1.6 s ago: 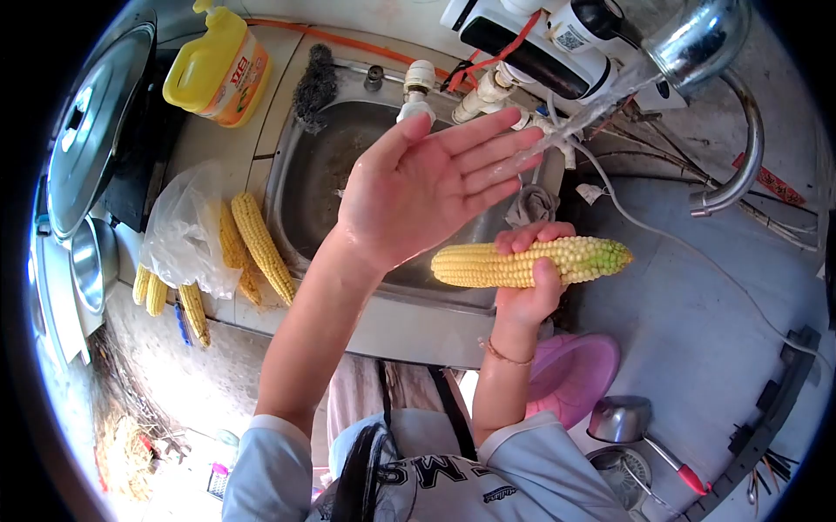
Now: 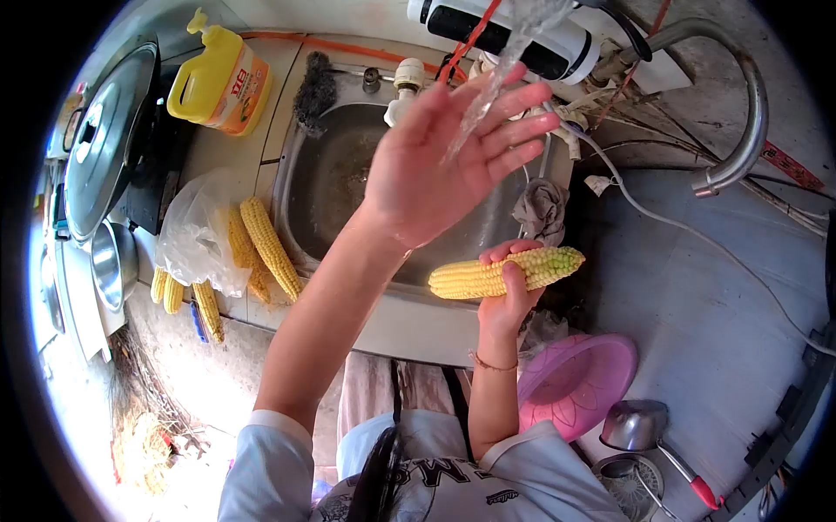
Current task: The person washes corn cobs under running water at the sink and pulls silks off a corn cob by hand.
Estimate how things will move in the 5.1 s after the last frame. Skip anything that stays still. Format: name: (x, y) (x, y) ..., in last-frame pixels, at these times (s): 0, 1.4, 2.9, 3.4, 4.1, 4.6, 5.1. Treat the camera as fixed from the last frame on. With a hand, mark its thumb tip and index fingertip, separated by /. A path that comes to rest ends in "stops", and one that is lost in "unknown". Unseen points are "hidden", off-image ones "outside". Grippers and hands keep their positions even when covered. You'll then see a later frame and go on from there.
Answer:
corn cob with a green tip: (507, 273) (491, 274) (424, 251) (330, 243) (216, 294) (187, 293) (168, 268)
left hand: (444, 79)/(520, 70) (425, 146)/(485, 133) outside (283, 301)/(248, 261) (164, 331)/(195, 327) (147, 327)/(167, 315) (160, 299)/(146, 287)
right hand: (503, 262)/(519, 251) (484, 262)/(497, 251) (405, 233)/(410, 220) (311, 218)/(310, 206) (413, 124)/(390, 121) (405, 150)/(398, 151) (407, 149)/(416, 149)

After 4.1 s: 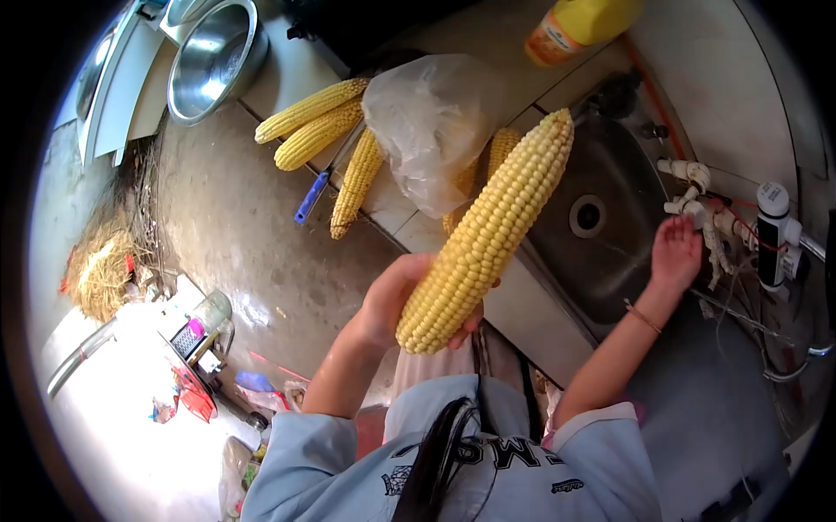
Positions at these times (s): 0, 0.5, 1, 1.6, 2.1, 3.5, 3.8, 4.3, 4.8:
corn cob with a green tip: (487, 232) (409, 189) (315, 115) (310, 109) (294, 128) stops
corn cob with a brown tip: (504, 150) (504, 150) (504, 150) (504, 150) (547, 187) (716, 321) (715, 328) (703, 349) (702, 357)
left hand: (426, 254)/(490, 278) (343, 210)/(414, 220) (296, 149)/(286, 123) (287, 129)/(283, 107) (522, 226)/(504, 189) (674, 293)/(665, 303) (688, 311)/(675, 322) (692, 246)/(696, 255) (684, 265)/(677, 264)
right hand: (699, 232)/(690, 214) (683, 240)/(666, 224) (686, 242)/(675, 233) (732, 271)/(701, 228) (665, 270)/(661, 265) (702, 332)/(701, 310) (688, 325)/(689, 313) (681, 344)/(678, 337) (676, 343)/(675, 338)

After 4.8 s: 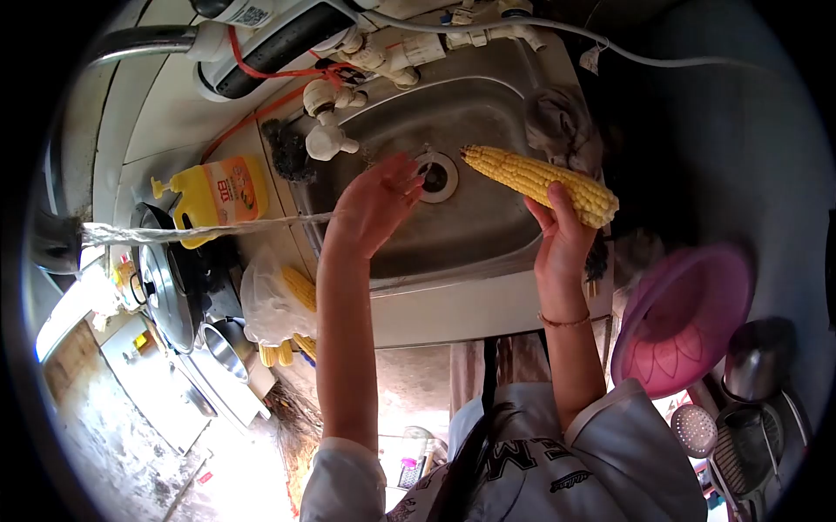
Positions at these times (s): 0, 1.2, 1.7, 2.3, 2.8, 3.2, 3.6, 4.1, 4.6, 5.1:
corn cob with a brown tip: (541, 184) (545, 186) (541, 190) (542, 195) (533, 197) (525, 198) (532, 194) (517, 191) (451, 202) (419, 221)
left hand: (386, 161)/(408, 152) outside outside (265, 9)/outside (334, 196)/(372, 180) (352, 193)/(398, 182) (372, 206)/(417, 200) (374, 211)/(384, 208) (302, 209)/(295, 188) (325, 242)/(321, 199)
right hand: (558, 184)/(567, 171) (558, 189)/(573, 173) (557, 195)/(572, 178) (556, 197)/(568, 182) (545, 198)/(560, 183) (533, 199)/(551, 182) (542, 195)/(558, 177) (539, 192)/(549, 176) (512, 193)/(498, 186) (488, 201)/(464, 201)

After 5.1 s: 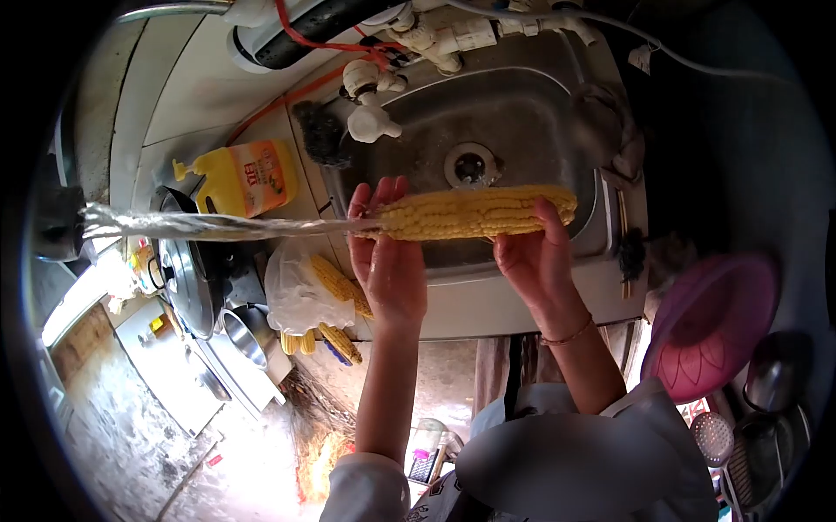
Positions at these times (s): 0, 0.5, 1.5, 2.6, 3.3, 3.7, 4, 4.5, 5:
corn cob with a brown tip: (468, 214) (439, 221) (394, 229) (370, 239) (364, 242) (366, 246) (368, 242) (365, 244) (347, 262)
left hand: (370, 232)/(365, 186) (356, 239)/(365, 182) (364, 266)/(351, 183) (322, 289)/(305, 220) (272, 312)/(269, 239) (291, 301)/(288, 257) (289, 283)/(286, 258) (281, 285)/(279, 263) (290, 316)/(273, 291)
right hand: (540, 197)/(514, 196) (511, 203)/(482, 198) (412, 230)/(407, 199) (425, 210)/(430, 194) (471, 160)/(458, 172) (448, 175)/(445, 181) (457, 167)/(443, 180) (449, 179)/(442, 183) (398, 196)/(387, 213)

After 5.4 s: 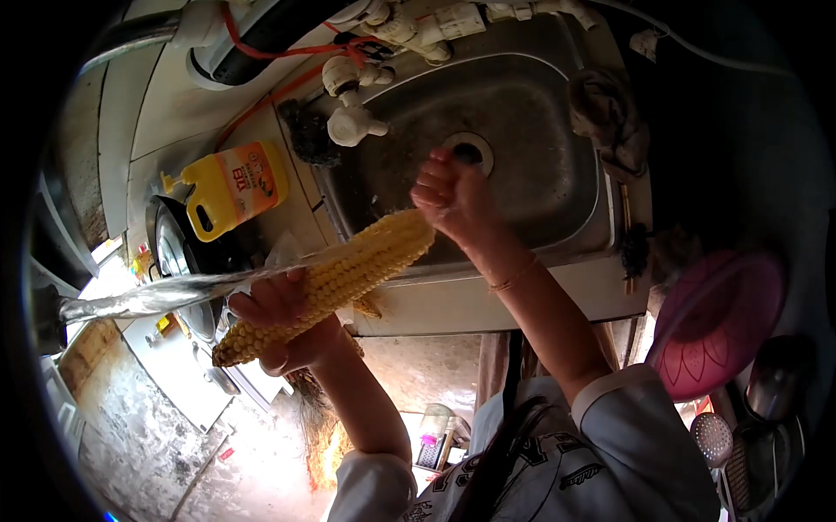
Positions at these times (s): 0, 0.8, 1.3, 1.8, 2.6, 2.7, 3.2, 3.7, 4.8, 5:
corn cob with a brown tip: (327, 283) (325, 275) (335, 267) (330, 272) (338, 251) (336, 254) (335, 253) (340, 235) (286, 340) (288, 343)
left hand: (281, 355)/(265, 329) (296, 276)/(276, 252) (288, 292)/(260, 264) (336, 303)/(276, 237) (336, 260)/(285, 173) (332, 261)/(285, 178) (302, 261)/(273, 184) (312, 243)/(294, 188) (275, 360)/(246, 328) (286, 354)/(264, 318)
right hand: (431, 155)/(435, 167) (399, 176)/(388, 188) (426, 148)/(415, 177) (376, 218)/(376, 221) (372, 252)/(367, 217) (377, 235)/(374, 211) (379, 229)/(388, 216) (399, 188)/(402, 189) (371, 209)/(384, 198) (367, 224)/(369, 200)

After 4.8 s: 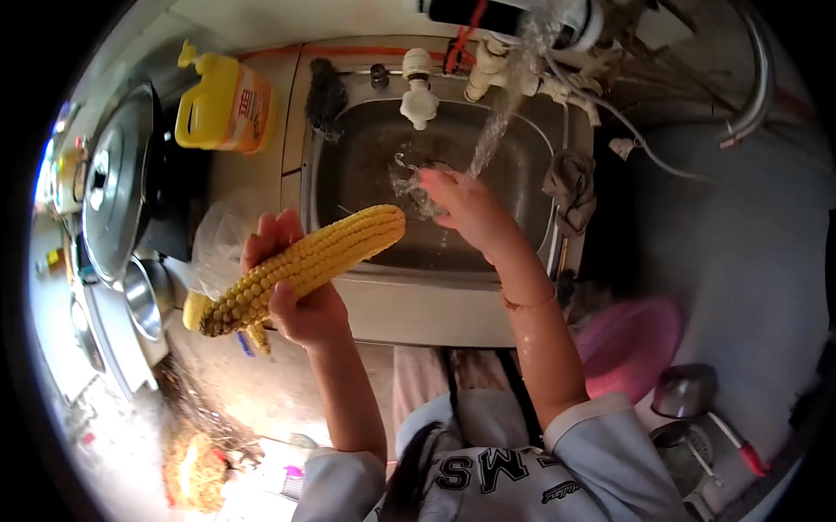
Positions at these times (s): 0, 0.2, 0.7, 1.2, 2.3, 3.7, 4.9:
corn cob with a brown tip: (304, 266) (300, 272) (333, 277) (448, 227) (472, 225) (468, 244) (459, 259)
left hand: (279, 287)/(249, 237) (296, 285)/(269, 237) (359, 256)/(330, 226) (502, 308)/(502, 274) (423, 198)/(415, 172) (402, 166)/(409, 165) (429, 127)/(441, 162)
right hand: (438, 174)/(427, 176) (442, 182)/(442, 166) (468, 131)/(422, 138) (446, 165)/(408, 206) (473, 155)/(435, 161) (464, 183)/(433, 188) (474, 180)/(432, 212)

